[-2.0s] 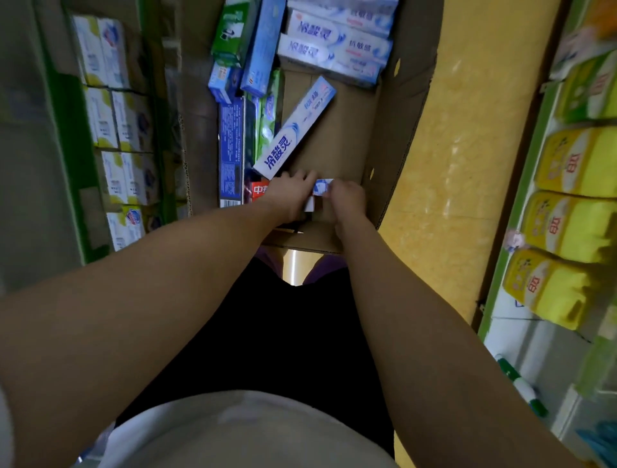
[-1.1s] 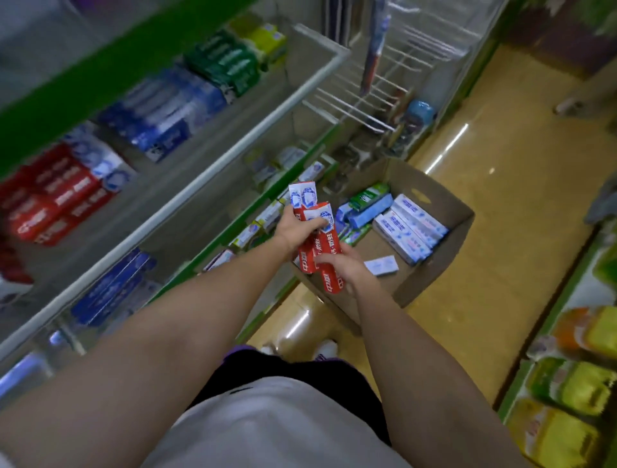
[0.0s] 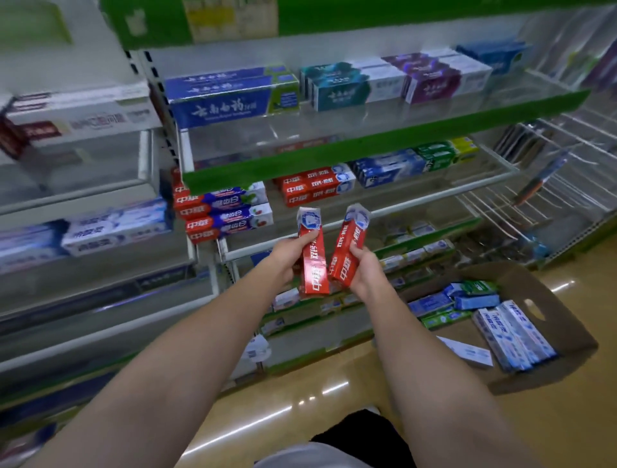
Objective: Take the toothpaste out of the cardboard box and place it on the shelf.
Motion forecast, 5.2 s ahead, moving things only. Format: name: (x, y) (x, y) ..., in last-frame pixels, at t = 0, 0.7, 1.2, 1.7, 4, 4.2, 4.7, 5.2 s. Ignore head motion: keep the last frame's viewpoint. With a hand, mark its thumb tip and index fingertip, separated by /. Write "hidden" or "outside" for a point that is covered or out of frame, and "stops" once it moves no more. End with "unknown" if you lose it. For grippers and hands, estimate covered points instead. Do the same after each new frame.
red toothpaste box: (312, 252) (333, 204) (320, 207) (317, 203) (327, 212) stops
red toothpaste box: (349, 245) (365, 198) (351, 196) (343, 199) (325, 202) stops
left hand: (322, 234)/(315, 245) (344, 200)/(337, 186) (325, 225)/(299, 206) (311, 204)/(305, 202) (304, 219)/(307, 231) (322, 221)/(322, 230) (358, 285)/(362, 289) (418, 316)/(420, 316)
right hand: (347, 247)/(344, 247) (364, 203)/(359, 207) (348, 203)/(350, 201) (349, 200)/(346, 207) (355, 209)/(359, 203) (376, 232)/(382, 229) (405, 311)/(402, 314) (449, 349)/(445, 343)

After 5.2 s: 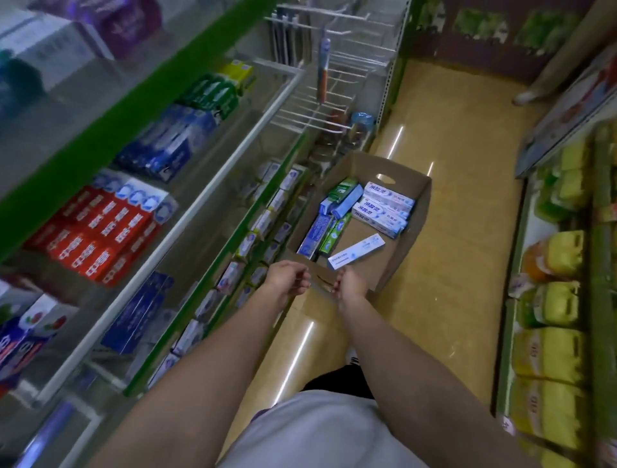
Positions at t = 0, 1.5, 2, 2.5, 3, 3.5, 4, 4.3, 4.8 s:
white and blue toothpaste box: (356, 251) (356, 251) (356, 251) (356, 251) (356, 251) (363, 250) (347, 225) (330, 206) (301, 197)
white and blue toothpaste box: (376, 221) (376, 221) (376, 221) (376, 221) (368, 226) (365, 219) (349, 207) (334, 188) (311, 177)
left hand: (303, 270)/(304, 269) (362, 218)/(368, 214) (370, 222)/(372, 225) (376, 232)/(366, 230) (373, 253)/(359, 243) (368, 243)/(351, 247) (346, 217)/(330, 219) (326, 190)/(328, 200) (290, 170)/(306, 182)
right hand: (344, 274)/(338, 272) (390, 220)/(391, 222) (397, 219)/(396, 220) (388, 225)/(391, 225) (383, 243)/(387, 238) (371, 234)/(376, 236) (362, 229)/(362, 230) (345, 215)/(346, 209) (314, 206)/(312, 198)

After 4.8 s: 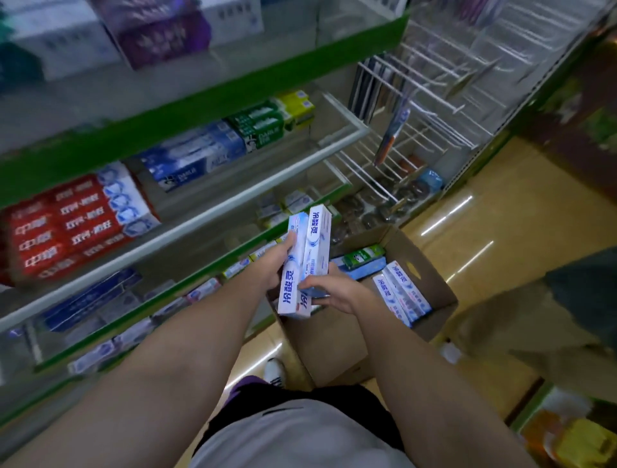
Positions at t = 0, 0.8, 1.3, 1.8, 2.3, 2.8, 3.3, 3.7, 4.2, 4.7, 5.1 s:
white and blue toothpaste box: (294, 265) (234, 264) (178, 295) (95, 305) (8, 319) outside outside outside outside outside outside
white and blue toothpaste box: (317, 246) (271, 241) (203, 264) (117, 253) (7, 277) outside outside outside outside outside outside
left hand: (296, 231)/(310, 249) (271, 254)/(251, 235) (206, 264)/(212, 255) (107, 256)/(119, 261) outside/(16, 270) outside outside outside outside outside outside
right hand: (296, 288)/(307, 270) (232, 293)/(251, 262) (188, 289)/(198, 276) (100, 275)/(123, 260) outside/(35, 274) outside outside outside outside outside outside

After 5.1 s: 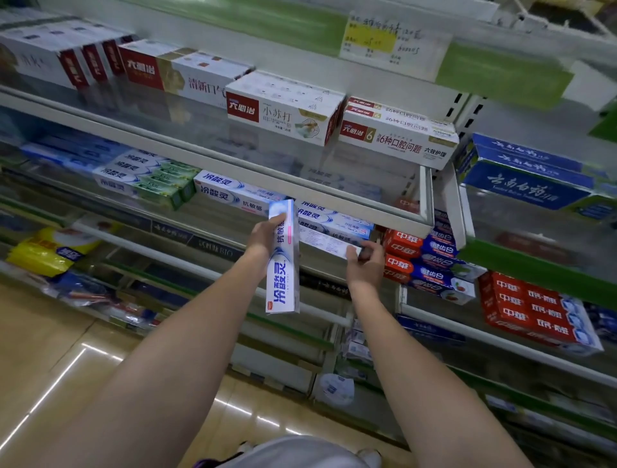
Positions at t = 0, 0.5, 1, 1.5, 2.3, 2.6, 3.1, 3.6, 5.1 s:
white and blue toothpaste box: (282, 257) (279, 259) (280, 262) (282, 261) (285, 257) (266, 261) (248, 246) (232, 225) (225, 219)
left hand: (287, 217)/(288, 229) (283, 219)/(280, 233) (287, 221)/(276, 232) (295, 222)/(293, 232) (287, 216)/(287, 232) (277, 215)/(271, 237) (268, 223)/(252, 231) (225, 240)/(221, 212) (222, 241)/(222, 226)
right hand: (351, 248)/(357, 243) (341, 249)/(354, 255) (331, 257)/(348, 251) (346, 262)/(358, 238) (330, 260)/(333, 257) (283, 224)/(287, 236) (287, 206)/(284, 219) (277, 221)/(280, 227) (267, 235)/(272, 243)

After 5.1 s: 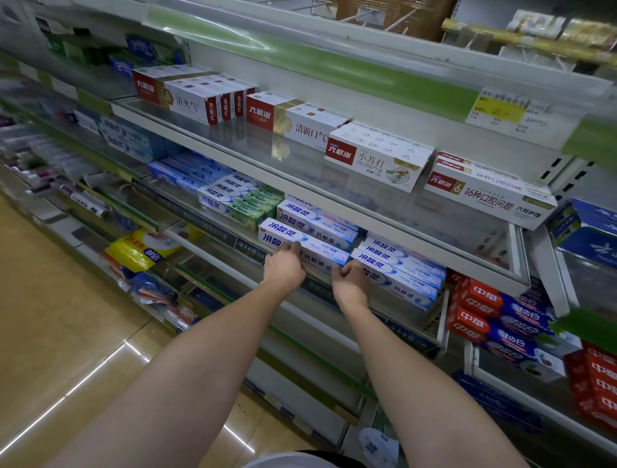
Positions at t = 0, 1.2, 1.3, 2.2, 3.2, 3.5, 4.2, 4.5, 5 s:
white and blue toothpaste box: (303, 245) (305, 232) (305, 232) (305, 232) (305, 232) (305, 232) (305, 232) (305, 232) hidden
left hand: (297, 265)/(298, 251) (342, 260)/(342, 262) (356, 268)/(356, 271) (374, 261)/(363, 256) (380, 263)/(351, 256) (378, 262)/(350, 261) (406, 293)/(403, 304) (491, 373)/(486, 371) outside
right hand: (339, 267)/(343, 275) (360, 274)/(360, 276) (375, 281)/(376, 286) (396, 292)/(397, 296) (397, 293)/(402, 298) (397, 295)/(401, 297) (442, 321)/(443, 322) (511, 406)/(512, 407) outside

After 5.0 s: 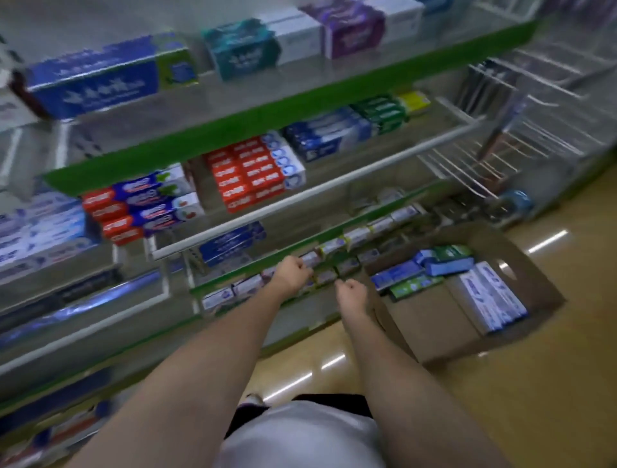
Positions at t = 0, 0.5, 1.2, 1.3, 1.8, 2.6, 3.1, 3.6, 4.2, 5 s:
bunch of white and blue toothpaste boxes: (489, 298) (489, 298) (489, 298) (489, 298) (489, 298) (483, 293) (481, 290) (428, 276) (259, 324) (81, 307)
left hand: (309, 272)/(302, 279) (383, 280)/(384, 276) (445, 286)/(446, 276) (449, 281)/(454, 274) (484, 286)/(486, 285) (490, 306)/(481, 309) (476, 290)/(472, 297) (424, 284)/(427, 284) (254, 344)/(259, 342) (76, 301)/(86, 311)
right hand: (338, 287)/(342, 295) (396, 297)/(393, 303) (464, 314)/(461, 317) (473, 310)/(476, 314) (518, 292)/(516, 293) (492, 307)/(508, 306) (491, 296)/(503, 299) (447, 290)/(446, 282) (286, 351)/(285, 317) (116, 299)/(124, 279)

